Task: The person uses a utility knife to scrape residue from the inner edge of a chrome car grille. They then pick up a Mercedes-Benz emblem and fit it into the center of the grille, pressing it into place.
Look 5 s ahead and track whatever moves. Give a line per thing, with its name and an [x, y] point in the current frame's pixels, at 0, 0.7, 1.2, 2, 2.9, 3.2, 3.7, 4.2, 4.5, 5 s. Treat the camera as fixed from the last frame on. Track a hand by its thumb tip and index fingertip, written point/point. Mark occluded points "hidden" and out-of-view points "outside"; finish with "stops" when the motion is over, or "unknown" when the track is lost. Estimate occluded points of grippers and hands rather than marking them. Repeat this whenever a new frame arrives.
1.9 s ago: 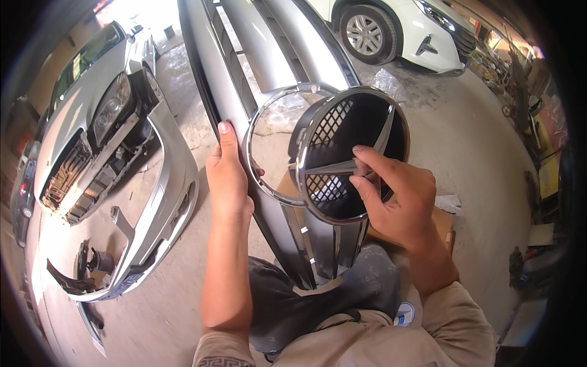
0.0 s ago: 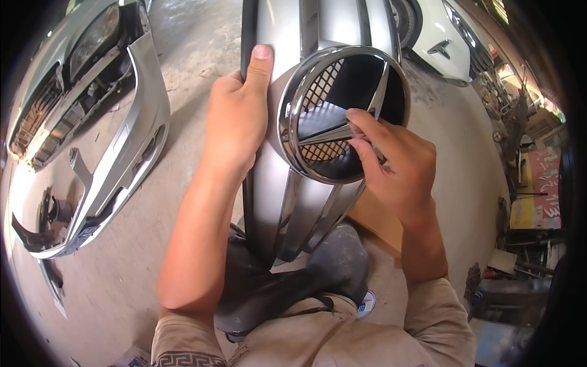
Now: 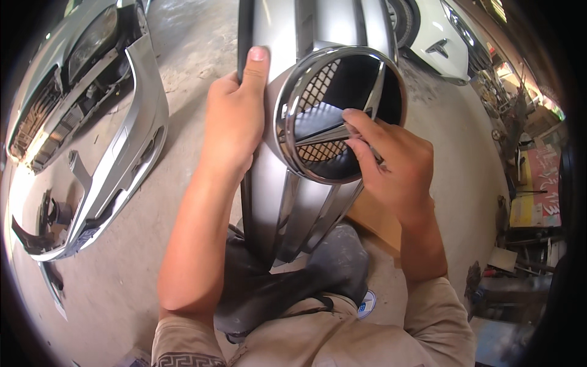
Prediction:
silver and chrome car grille: [323, 39] [323, 40] [299, 26] [342, 59] [385, 76] [386, 80] [391, 82] [397, 88] [402, 89] [401, 83]
round Mercedes-Benz star emblem: [345, 117] [340, 118] [290, 116] [337, 135] [376, 152] [378, 153] [382, 157] [386, 162] stops
left hand: [255, 50]/[272, 92] [251, 55]/[268, 83] [217, 51]/[241, 69] [286, 147]/[265, 72] [343, 167]/[316, 76] [338, 170]/[316, 72] [341, 179]/[322, 74] [346, 188]/[326, 77] [348, 181]/[323, 78] [357, 152]/[313, 74]
right hand: [359, 141]/[352, 117] [342, 138]/[349, 114] [394, 148]/[417, 116] [379, 162]/[375, 143] [415, 187]/[398, 152] [417, 189]/[399, 152] [419, 192]/[403, 153] [420, 198]/[404, 158] [424, 199]/[411, 161] [430, 200]/[415, 163]

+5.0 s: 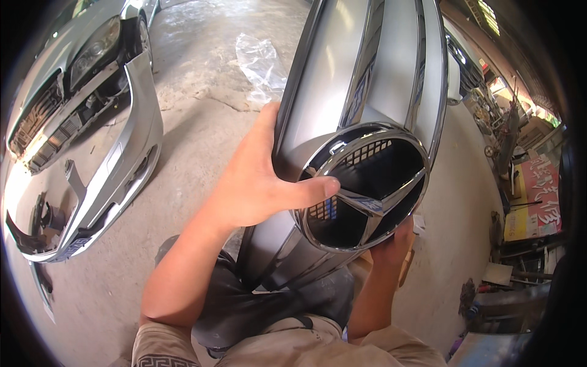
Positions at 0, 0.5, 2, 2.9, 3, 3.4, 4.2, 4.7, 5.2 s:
silver and chrome car grille: [381, 112] [395, 129] [352, 107] [386, 152] [393, 156] [383, 159] [313, 71] [323, 73] [329, 78]
round Mercedes-Benz star emblem: [367, 190] [380, 210] [342, 182] [401, 223] [393, 229] [395, 222] [412, 213] [414, 216] [414, 219]
left hand: [327, 185]/[291, 106] [345, 218]/[314, 112] [284, 100]/[291, 133] [183, 73]/[214, 105] [189, 79]/[207, 105] [182, 79]/[208, 104] [189, 77]/[210, 96] [205, 77]/[219, 113] [219, 79]/[227, 117]
right hand: [411, 228]/[398, 191] [424, 240]/[406, 201] [372, 205]/[425, 184] [402, 219]/[409, 214] [394, 224]/[400, 218] [395, 223]/[402, 215] [408, 224]/[418, 214] [409, 227]/[424, 217] [407, 228]/[424, 216]

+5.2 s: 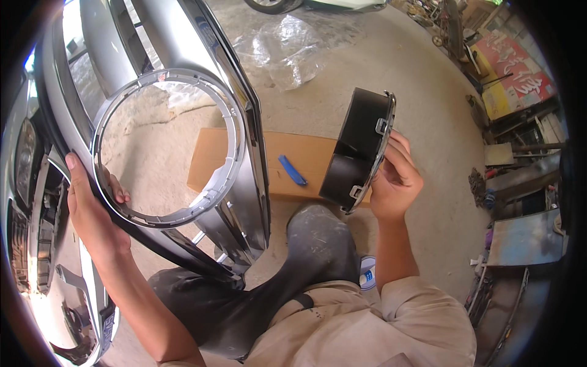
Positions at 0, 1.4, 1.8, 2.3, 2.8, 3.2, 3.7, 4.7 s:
silver and chrome car grille: [165, 62] [162, 59] [182, 60] [169, 57] [143, 65] [140, 63] [147, 60] [156, 62]
round Mercedes-Benz star emblem: [361, 150] [308, 150] [346, 154] [351, 159] [343, 154] [351, 152] [379, 160] [415, 162]
left hand: [70, 154]/[97, 174] [65, 150]/[100, 170] [51, 162]/[86, 171] [66, 146]/[104, 162] [70, 144]/[104, 159] [70, 143]/[103, 157] [68, 147]/[98, 166] [75, 147]/[103, 165]
right hand: [358, 164]/[372, 140] [334, 171]/[330, 152] [378, 180]/[377, 155] [367, 182]/[367, 162] [358, 177]/[356, 156] [357, 170]/[367, 144] [410, 158]/[388, 132] [404, 152]/[381, 144]

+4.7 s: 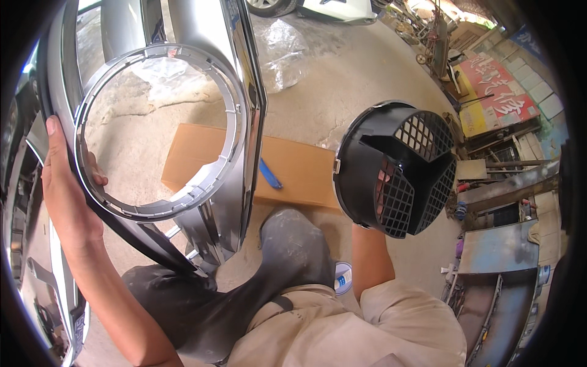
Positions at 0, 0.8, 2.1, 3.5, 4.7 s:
silver and chrome car grille: [156, 40] [150, 33] [156, 50] [167, 52] [228, 68]
round Mercedes-Benz star emblem: [396, 169] [351, 173] [195, 139] [199, 139] [244, 158]
left hand: [57, 120]/[83, 145] [47, 115]/[75, 142] [83, 99]/[126, 106] [88, 97]/[131, 112] [169, 195]/[149, 95]
right hand: [385, 158]/[365, 149] [357, 174]/[357, 156] [216, 161]/[189, 140] [207, 170]/[187, 132] [334, 138]/[306, 128]

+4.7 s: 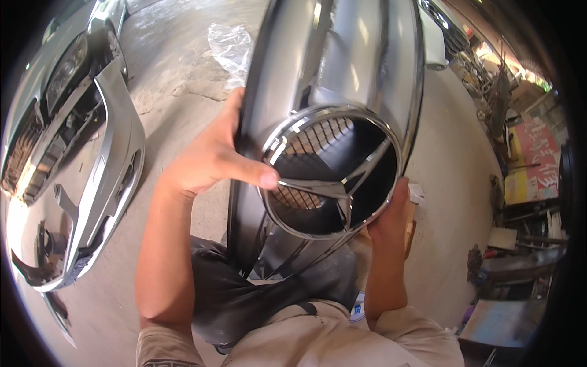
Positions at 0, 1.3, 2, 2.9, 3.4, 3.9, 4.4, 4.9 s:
silver and chrome car grille: [341, 94] [290, 53] [299, 62] [317, 81] [325, 79] [336, 89] [340, 117] [346, 132]
round Mercedes-Benz star emblem: [334, 172] [289, 131] [291, 141] [319, 160] [327, 159] [332, 167] [327, 192] [335, 206]
left hand: [283, 181]/[267, 90] [235, 103]/[233, 82] [235, 112]/[236, 85] [244, 82]/[261, 99] [252, 78]/[267, 108] [292, 119]/[278, 99] [281, 200]/[258, 110] [289, 219]/[255, 117]
right hand: [403, 177]/[381, 162] [359, 129]/[348, 117] [349, 148]/[348, 126] [369, 161]/[381, 147] [379, 154]/[392, 140] [378, 160]/[394, 150] [378, 187]/[391, 175] [398, 199]/[404, 176]

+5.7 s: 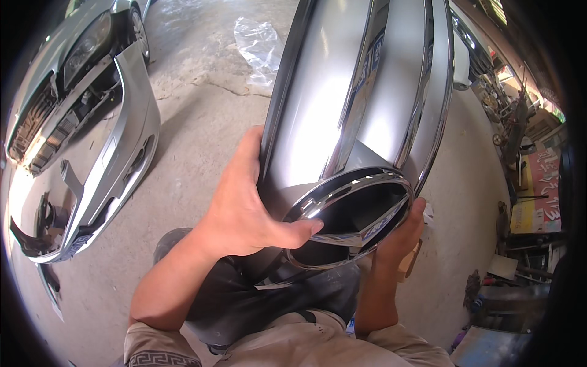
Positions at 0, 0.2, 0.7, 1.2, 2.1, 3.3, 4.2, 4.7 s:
silver and chrome car grille: [369, 151] [366, 149] [350, 139] [335, 118] [328, 115] [336, 134] [259, 202] [254, 199]
round Mercedes-Benz star emblem: [349, 220] [346, 218] [337, 209] [331, 190] [323, 183] [332, 200] [311, 164] [302, 161]
left hand: [313, 222]/[287, 128] [310, 218]/[283, 127] [302, 196]/[279, 122] [307, 161]/[275, 118] [288, 167]/[272, 121] [252, 135]/[251, 124] [248, 97]/[248, 114] [246, 96]/[249, 101]
right hand: [424, 201]/[395, 201] [423, 199]/[394, 200] [414, 195]/[391, 192] [385, 199]/[382, 175] [369, 187]/[373, 169] [375, 202]/[374, 179] [283, 210]/[293, 205] [279, 207]/[289, 201]

